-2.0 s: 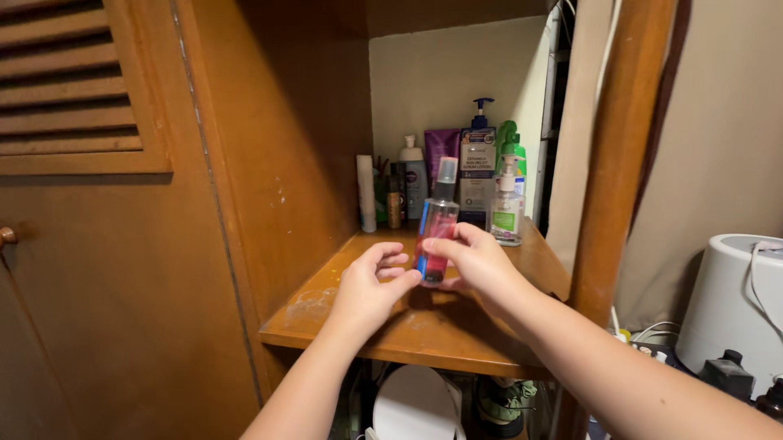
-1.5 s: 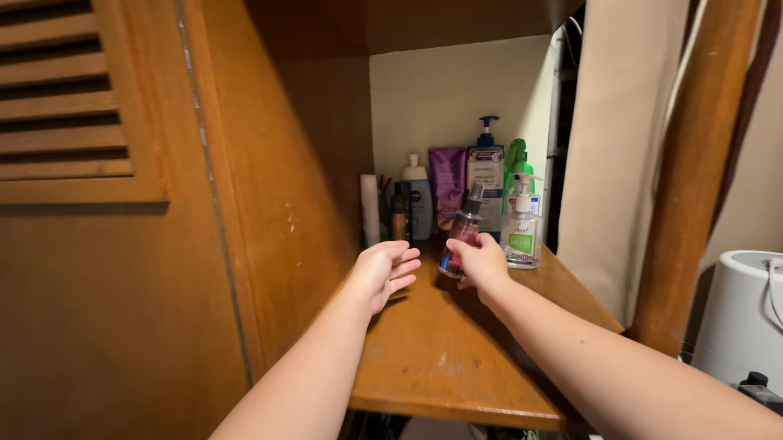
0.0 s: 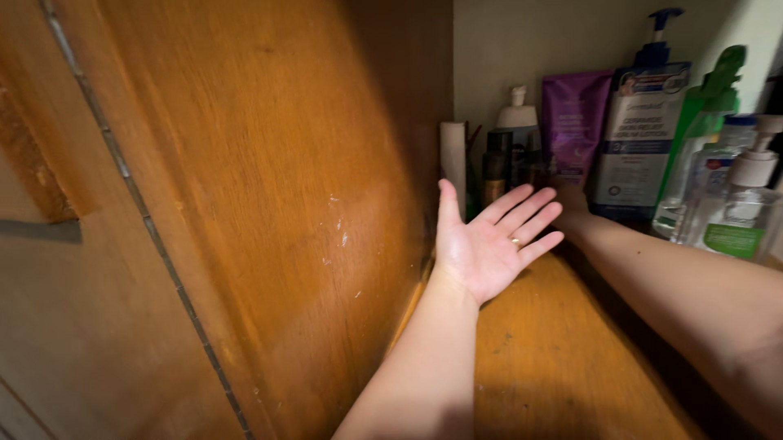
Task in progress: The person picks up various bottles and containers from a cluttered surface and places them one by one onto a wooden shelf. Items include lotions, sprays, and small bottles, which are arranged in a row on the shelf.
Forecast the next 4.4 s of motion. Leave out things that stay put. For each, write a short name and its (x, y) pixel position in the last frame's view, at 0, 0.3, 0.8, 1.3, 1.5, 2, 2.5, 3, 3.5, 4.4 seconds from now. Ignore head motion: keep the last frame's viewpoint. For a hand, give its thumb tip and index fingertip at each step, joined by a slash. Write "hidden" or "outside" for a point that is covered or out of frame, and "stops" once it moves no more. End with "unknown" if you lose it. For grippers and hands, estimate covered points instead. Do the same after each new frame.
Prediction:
left hand: (439, 179)/(530, 186) (447, 173)/(539, 180) (444, 173)/(533, 180) (440, 168)/(528, 173) (433, 165)/(521, 168) (419, 161)/(514, 148) (472, 342)/(702, 275) unknown
right hand: (526, 196)/(534, 191) (522, 195)/(529, 193) (528, 191)/(536, 191) (537, 186)/(543, 192) (548, 180)/(545, 191) (693, 156)/(588, 182) unknown

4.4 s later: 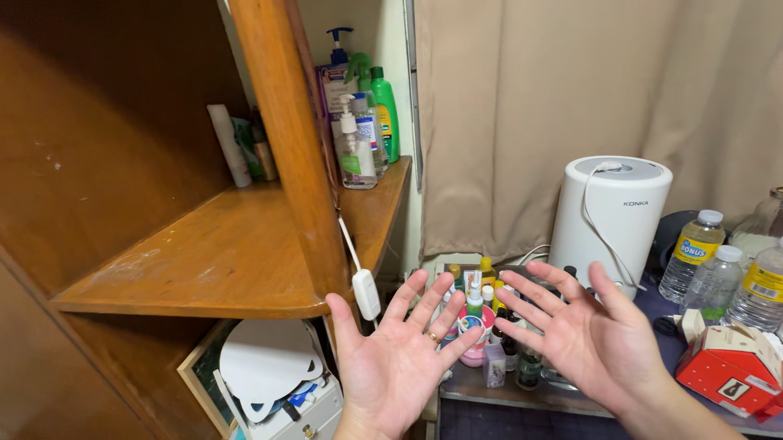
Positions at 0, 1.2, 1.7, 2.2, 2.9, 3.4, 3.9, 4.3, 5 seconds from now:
clear pump bottle with teal and black label: (530, 362) (538, 345) (504, 344) (474, 364) (322, 362) (183, 313) (165, 225) (201, 183) (264, 159)
left hand: (326, 293)/(422, 276) (414, 316)/(461, 317) (510, 354)/(483, 327) (488, 378)/(467, 347) (334, 374)/(318, 345) (185, 321)/(188, 298) (166, 233)/(172, 213) (197, 181)/(208, 176) (218, 162)/(246, 171)
right hand: (596, 263)/(530, 269) (544, 314)/(536, 302) (513, 285)/(507, 277) (480, 298)/(472, 287) (402, 229)/(349, 262) (254, 235)/(223, 259) (172, 267)/(184, 229) (204, 206)/(220, 190) (265, 174)/(282, 161)

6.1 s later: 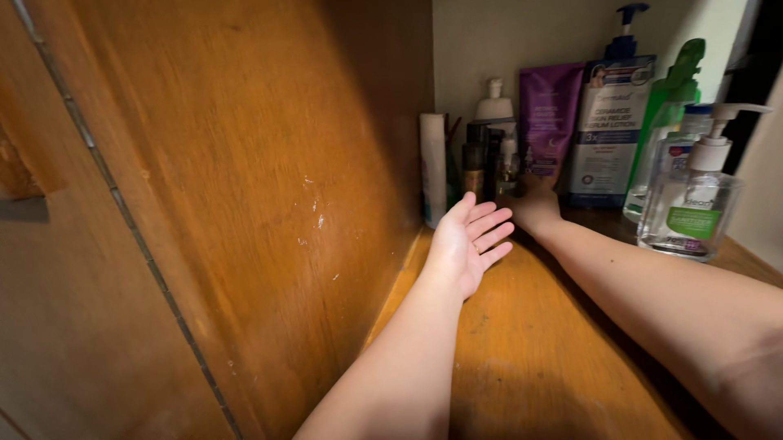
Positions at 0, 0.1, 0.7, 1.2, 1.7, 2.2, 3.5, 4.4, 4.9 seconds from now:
left hand: (469, 194)/(492, 204) (469, 195)/(493, 204) (477, 186)/(500, 198) (452, 171)/(490, 184) (471, 171)/(534, 184) outside unknown
right hand: (500, 199)/(519, 183) (500, 198)/(518, 184) (506, 197)/(516, 183) (568, 184)/(547, 202) (777, 243)/(630, 252) unknown

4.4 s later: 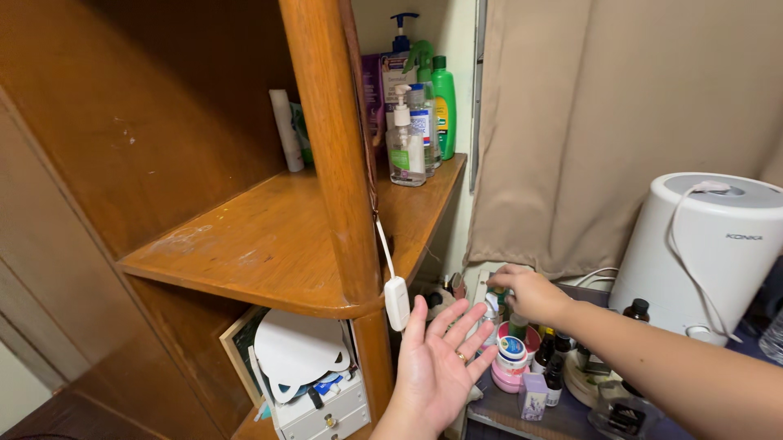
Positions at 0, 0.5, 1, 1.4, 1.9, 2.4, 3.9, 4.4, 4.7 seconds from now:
small pump bottle with white and pink label: (489, 320) (489, 326) (492, 296) (497, 306) (392, 313) (236, 263) (283, 155) (315, 146) (326, 146)
left hand: (418, 298)/(466, 300) (424, 301)/(470, 304) (467, 328)/(480, 333) (505, 353)/(467, 312) (411, 364)/(391, 322) (252, 301)/(241, 273) (279, 187)/(279, 175) (300, 175)/(300, 167) (306, 178)/(307, 173)
right hand: (511, 298)/(488, 283) (499, 308)/(484, 304) (503, 258)/(493, 249) (511, 242)/(491, 233) (402, 232)/(386, 207) (253, 280)/(249, 233) (277, 178)/(292, 169) (312, 164)/(323, 154) (325, 162)/(335, 152)

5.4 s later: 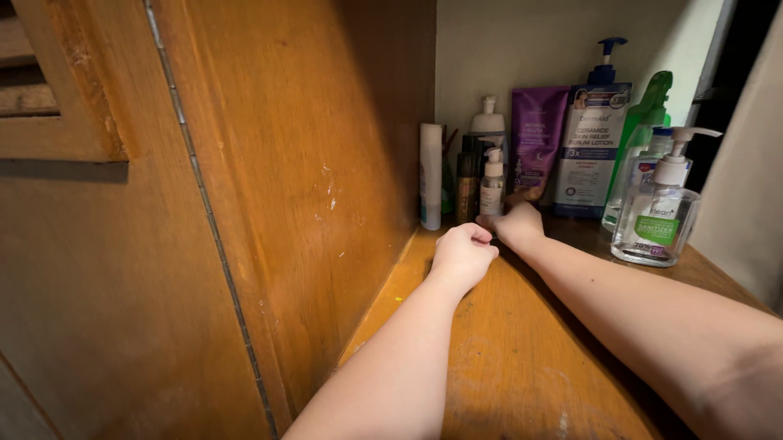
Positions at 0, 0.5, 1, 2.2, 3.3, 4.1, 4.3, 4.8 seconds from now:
left hand: (496, 251)/(488, 240) (499, 253)/(489, 243) (500, 253)/(490, 244) (466, 209)/(466, 255) unknown
right hand: (479, 221)/(498, 212) (486, 216)/(495, 215) (485, 220)/(506, 207) (686, 231)/(591, 266) unknown

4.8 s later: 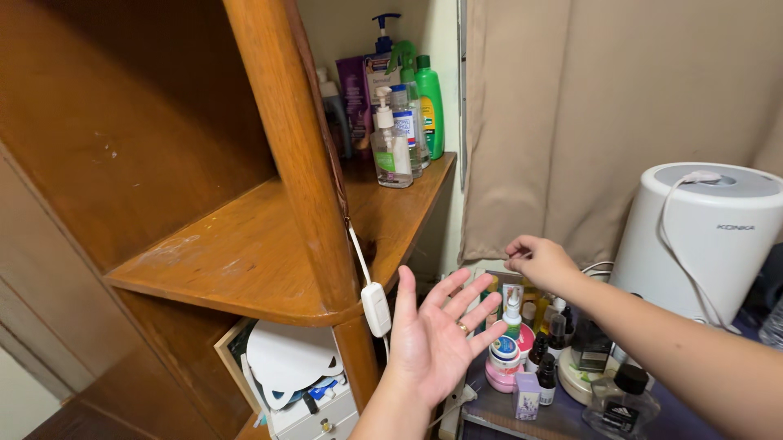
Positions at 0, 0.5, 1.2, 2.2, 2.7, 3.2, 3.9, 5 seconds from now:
green bottle with gold cap: (493, 299) (492, 288) (482, 260) hidden outside outside outside (167, 140)
left hand: (401, 268)/(469, 269) (407, 267)/(465, 268) (447, 293)/(459, 298) (432, 375)/(373, 324) (275, 375)/(237, 339) (207, 317)/(187, 296) (185, 238)/(181, 218) (300, 170)/(292, 157)
right hand: (507, 264)/(510, 254) (488, 282)/(487, 265) (487, 243)/(488, 234) (397, 228)/(390, 230) (320, 133)/(275, 192) (431, 145)/(378, 170) (393, 153)/(366, 159) (290, 132)/(305, 123)

